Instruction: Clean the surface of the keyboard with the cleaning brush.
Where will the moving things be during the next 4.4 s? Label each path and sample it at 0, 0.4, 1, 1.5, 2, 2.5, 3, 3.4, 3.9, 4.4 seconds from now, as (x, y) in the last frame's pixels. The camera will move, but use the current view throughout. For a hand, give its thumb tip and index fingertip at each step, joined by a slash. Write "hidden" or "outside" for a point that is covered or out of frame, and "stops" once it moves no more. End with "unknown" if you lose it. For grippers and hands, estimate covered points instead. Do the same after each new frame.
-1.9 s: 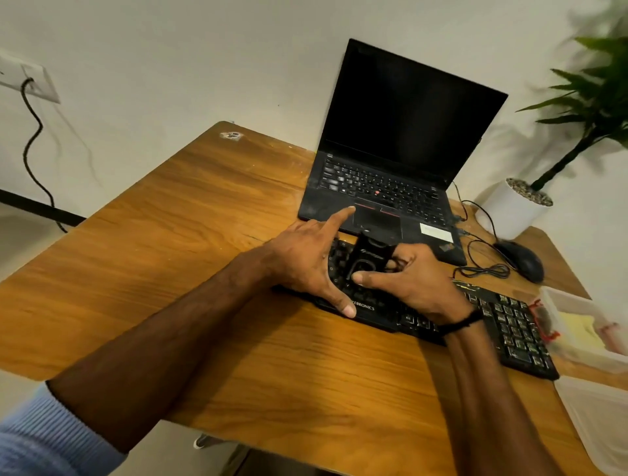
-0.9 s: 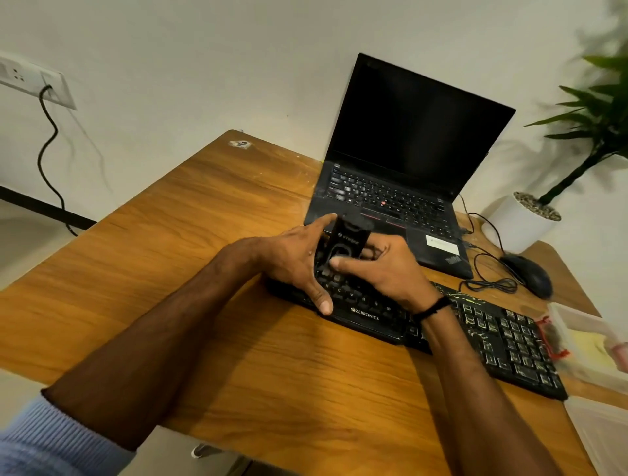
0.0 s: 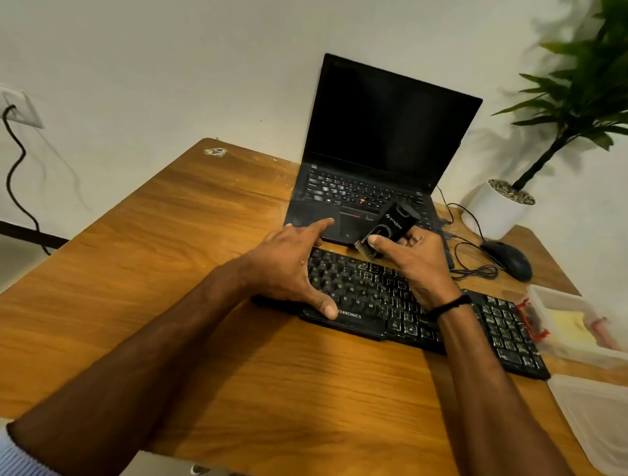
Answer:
black cleaning brush: (387, 231) (350, 245) (365, 238) (377, 236) (375, 238) (376, 246) (382, 249) (395, 241) (385, 249) (376, 250)
left hand: (337, 316)/(332, 220) (345, 336)/(343, 220) (344, 333)/(341, 220) (345, 330)/(342, 221) (347, 328)/(342, 231) (359, 332)/(351, 248) stops
right hand: (371, 242)/(381, 224) (342, 258)/(348, 235) (355, 258)/(361, 233) (366, 253)/(373, 230) (365, 253)/(372, 235) (369, 263)/(375, 236) (374, 264)/(380, 240) (384, 251)/(395, 234) (374, 258)/(381, 244) (367, 260)/(373, 244)

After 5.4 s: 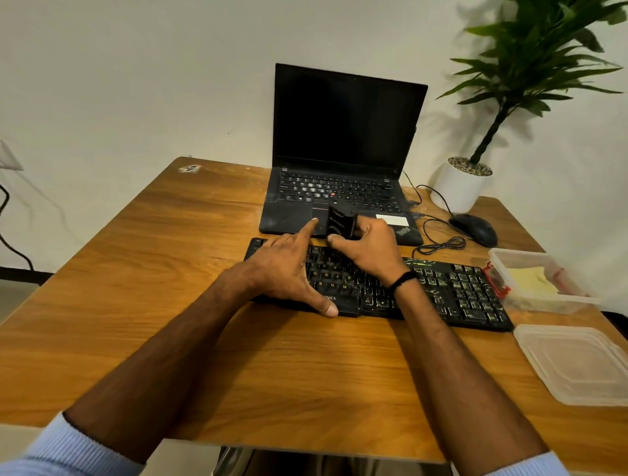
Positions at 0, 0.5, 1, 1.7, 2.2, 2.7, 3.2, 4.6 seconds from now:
black cleaning brush: (341, 227) (350, 221) (337, 252) (343, 237) (338, 234) (340, 256) (326, 258) (344, 239)
left hand: (336, 313)/(319, 220) (333, 312)/(321, 227) (323, 305)/(312, 234) (324, 304)/(313, 235) (324, 303)/(313, 235) (324, 303)/(312, 237) (323, 304)/(311, 241) (324, 302)/(313, 235)
right hand: (329, 239)/(333, 227) (340, 235)/(345, 219) (333, 267)/(329, 245) (335, 252)/(335, 232) (328, 251)/(330, 233) (337, 273)/(334, 253) (324, 273)/(320, 252) (336, 251)/(337, 237)

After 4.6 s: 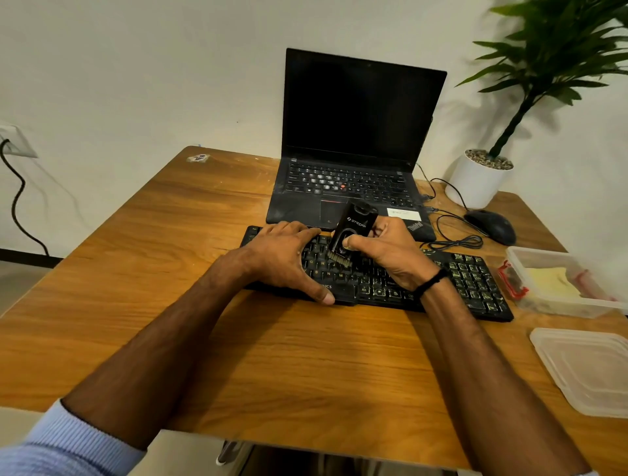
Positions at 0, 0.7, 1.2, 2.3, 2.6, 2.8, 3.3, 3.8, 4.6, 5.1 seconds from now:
black cleaning brush: (352, 233) (351, 232) (330, 236) (344, 253) (354, 259) (363, 253) (368, 236) (350, 222) (384, 218) (367, 225)
left hand: (329, 298)/(320, 228) (329, 298)/(320, 228) (329, 299)/(320, 232) (330, 298)/(319, 221) (328, 298)/(320, 227) (328, 298)/(320, 228) (328, 298)/(319, 228) (329, 298)/(315, 208) (334, 298)/(318, 212) (353, 303)/(337, 228)
right hand: (343, 245)/(345, 230) (341, 247)/(344, 230) (325, 251)/(326, 235) (340, 267)/(334, 248) (355, 276)/(344, 256) (363, 270)/(353, 248) (362, 254)/(362, 236) (343, 233)/(346, 214) (375, 222)/(383, 210) (358, 238)/(364, 219)

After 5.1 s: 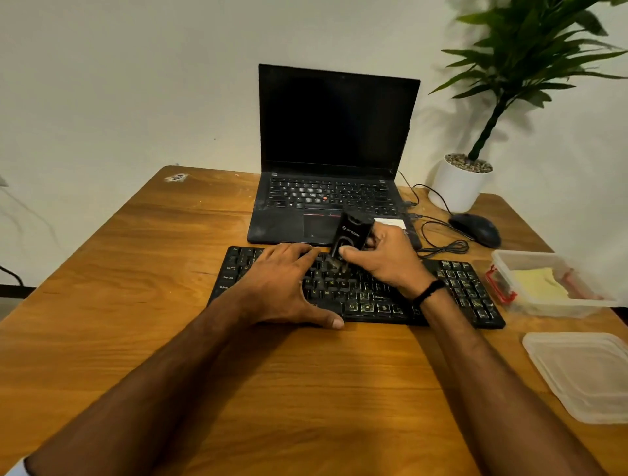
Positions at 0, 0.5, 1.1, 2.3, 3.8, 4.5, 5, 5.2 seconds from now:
black cleaning brush: (350, 238) (353, 233) (339, 243) (346, 248) (358, 238) (341, 247) (332, 270) (340, 246)
black external keyboard: (357, 288) (358, 287) (356, 287) (343, 284) stops
left hand: (340, 322)/(320, 243) (339, 323)/(319, 244) (339, 321)/(320, 243) (327, 317)/(308, 240) stops
right hand: (341, 253)/(347, 232) (343, 248)/(346, 230) (333, 251)/(336, 233) (341, 264)/(341, 244) (350, 250)/(353, 231) (336, 264)/(335, 246) (328, 284)/(323, 264) (331, 262)/(332, 241)

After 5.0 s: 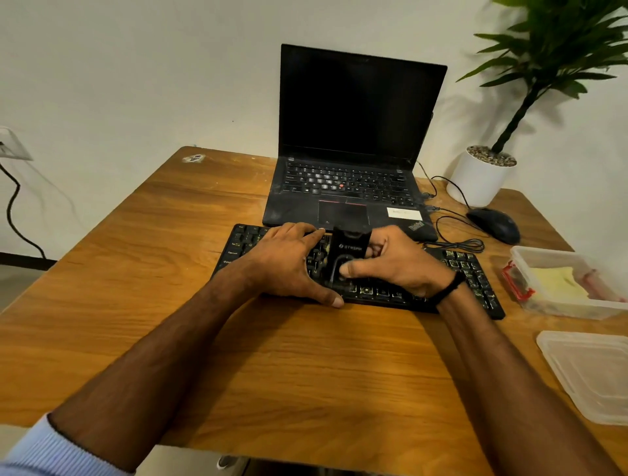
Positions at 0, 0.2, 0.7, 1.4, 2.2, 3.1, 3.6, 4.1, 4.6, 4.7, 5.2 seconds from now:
black cleaning brush: (347, 256) (356, 232) (359, 253) (365, 267) (369, 260) (357, 229) (345, 222) (349, 215) (403, 207) (404, 209) (393, 220)
left hand: (339, 301)/(325, 228) (339, 301)/(324, 227) (339, 301)/(324, 227) (336, 301)/(323, 227) (336, 300)/(322, 227) (337, 300)/(321, 225) (337, 301)/(319, 215) (338, 301)/(318, 208) (355, 308)/(339, 227) (355, 309)/(339, 229) (353, 305)/(340, 233)
right hand: (342, 270)/(338, 250) (346, 248)/(348, 227) (359, 272)/(348, 249) (367, 286)/(356, 270) (367, 277)/(361, 256) (350, 244)/(350, 222) (341, 237)/(342, 218) (345, 230)/(346, 208) (391, 207)/(398, 201) (389, 209)/(402, 201) (380, 231)/(392, 217)

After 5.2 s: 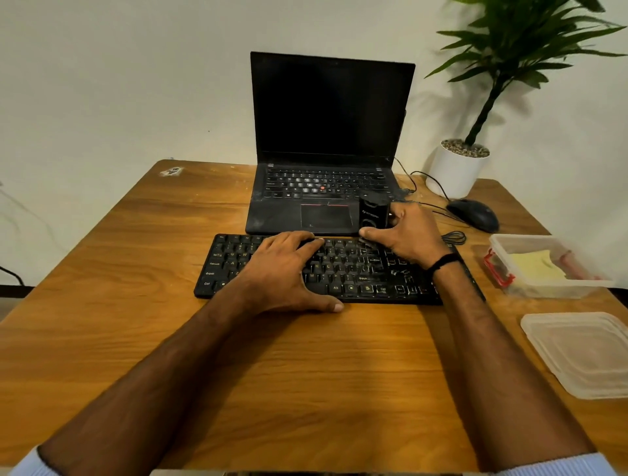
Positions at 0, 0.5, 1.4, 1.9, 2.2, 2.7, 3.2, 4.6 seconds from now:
black cleaning brush: (374, 218) (352, 221) (347, 224) (329, 229) (372, 216) (332, 228) (326, 229) (348, 226)
left hand: (341, 306)/(323, 235) (340, 304)/(323, 235) (344, 305)/(312, 207) (344, 304)/(312, 207) (344, 304)/(313, 209) (344, 303)/(312, 207) (345, 303)/(311, 207) (332, 301)/(318, 235)
right hand: (363, 231)/(373, 215) (343, 236)/(351, 213) (336, 236)/(343, 212) (320, 243)/(326, 221) (360, 224)/(372, 207) (323, 245)/(327, 224) (316, 243)/(322, 223) (334, 242)/(341, 223)

